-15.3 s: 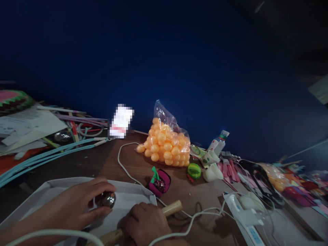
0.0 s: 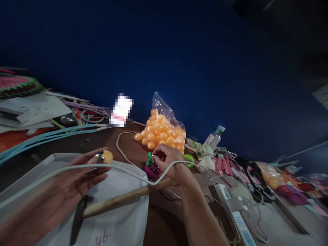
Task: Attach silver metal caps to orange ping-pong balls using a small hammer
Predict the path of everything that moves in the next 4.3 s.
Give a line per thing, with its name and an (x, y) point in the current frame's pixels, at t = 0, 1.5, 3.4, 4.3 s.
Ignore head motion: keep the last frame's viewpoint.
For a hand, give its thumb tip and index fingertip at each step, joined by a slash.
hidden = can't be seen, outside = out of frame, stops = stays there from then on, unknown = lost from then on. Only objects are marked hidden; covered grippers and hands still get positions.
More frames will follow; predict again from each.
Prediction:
left hand: (99, 164)/(100, 152) (103, 160)/(107, 155) unknown
right hand: (155, 157)/(152, 155) (134, 155)/(134, 152) (121, 158)/(128, 158) (120, 158)/(127, 158)

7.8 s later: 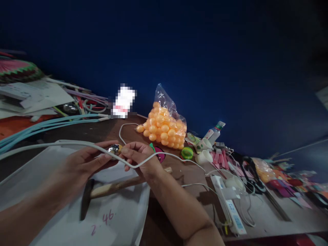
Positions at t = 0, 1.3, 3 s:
small hammer with wooden handle: (122, 184) (122, 184) (140, 127)
round silver metal cap: (114, 150) (115, 153) (100, 144)
orange ping-pong ball: (120, 148) (121, 151) (107, 144)
left hand: (118, 152)/(117, 144) (119, 155)/(117, 146) (98, 147)/(96, 140)
right hand: (121, 149)/(123, 152) (117, 156)/(127, 153) (149, 144)/(148, 136)

